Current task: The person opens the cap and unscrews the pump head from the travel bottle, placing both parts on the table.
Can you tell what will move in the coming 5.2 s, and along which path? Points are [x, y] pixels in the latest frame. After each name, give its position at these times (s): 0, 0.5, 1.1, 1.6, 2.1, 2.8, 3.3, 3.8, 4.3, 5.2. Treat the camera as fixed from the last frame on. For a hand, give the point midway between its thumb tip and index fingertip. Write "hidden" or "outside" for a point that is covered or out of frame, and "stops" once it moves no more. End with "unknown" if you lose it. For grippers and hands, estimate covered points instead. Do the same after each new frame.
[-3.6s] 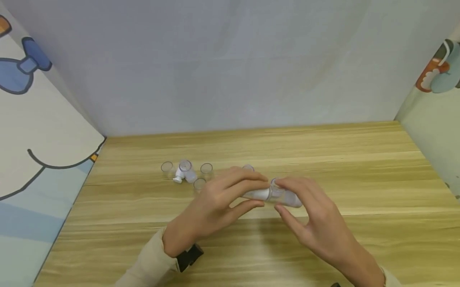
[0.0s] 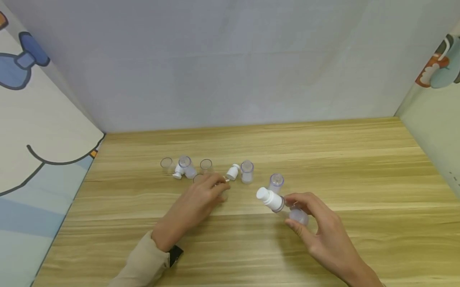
clear plastic travel bottle body: [293, 211] [292, 212] [291, 213] [285, 215] [276, 227] [276, 234] [270, 247] [273, 245] [274, 241] [279, 235]
white pump head: [270, 199] [268, 200] [267, 200] [262, 206] [252, 218] [255, 233] [252, 237] [253, 237] [255, 239] [261, 231]
left hand: [225, 189] [226, 191] [226, 188] [246, 201] [254, 217] [259, 231] [259, 238] [261, 239] [260, 236] [264, 234]
right hand: [279, 208] [278, 209] [277, 208] [272, 210] [264, 223] [263, 231] [259, 240] [260, 240] [262, 235] [266, 227]

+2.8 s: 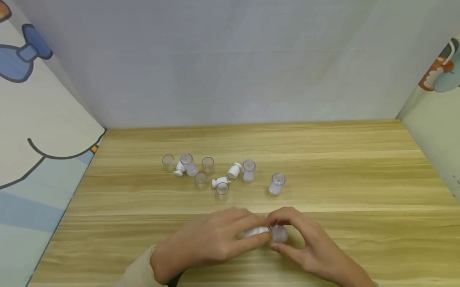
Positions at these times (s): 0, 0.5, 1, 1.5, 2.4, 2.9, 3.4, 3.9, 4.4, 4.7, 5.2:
clear plastic travel bottle body: [277, 234] [271, 246] [274, 245] [275, 241] [281, 234] [277, 235] [275, 239] [278, 233] [277, 236] [275, 238] [272, 241]
right hand: [264, 230] [260, 239] [261, 239] [263, 234] [267, 226] [262, 230] [261, 232] [262, 227] [260, 231] [257, 234] [255, 236]

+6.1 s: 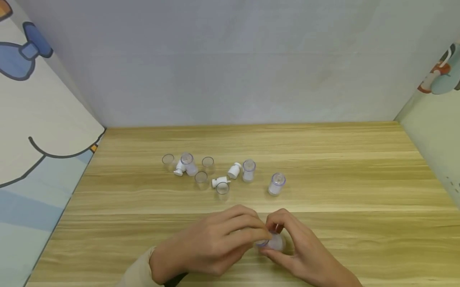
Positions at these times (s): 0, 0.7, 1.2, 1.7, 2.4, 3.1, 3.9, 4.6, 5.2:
clear plastic travel bottle body: [272, 241] [270, 240] [268, 241] [265, 242] [265, 244] stops
white pump head: [257, 238] [251, 234] [246, 233] [239, 222] [229, 182] [223, 172] [212, 174] [192, 176] [181, 180]
left hand: [255, 233] [255, 229] [251, 228] [243, 214] [231, 182] [225, 170] [215, 171] [196, 175] [185, 178]

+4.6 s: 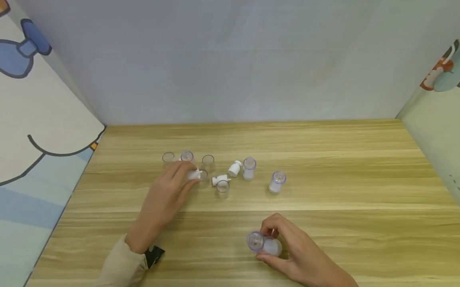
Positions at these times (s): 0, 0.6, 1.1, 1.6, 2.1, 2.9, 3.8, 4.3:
clear plastic travel bottle body: [264, 244] [264, 245] [263, 245] [263, 245] [263, 244] [241, 238] [243, 195] [245, 191]
white pump head: [193, 175] [181, 178] stops
left hand: [196, 173] [185, 176] [187, 179] [187, 179] [183, 180] [177, 187] [173, 196] [175, 196]
right hand: [254, 240] [254, 241] [254, 241] [254, 241] [253, 241] [234, 234] [236, 193] [239, 188]

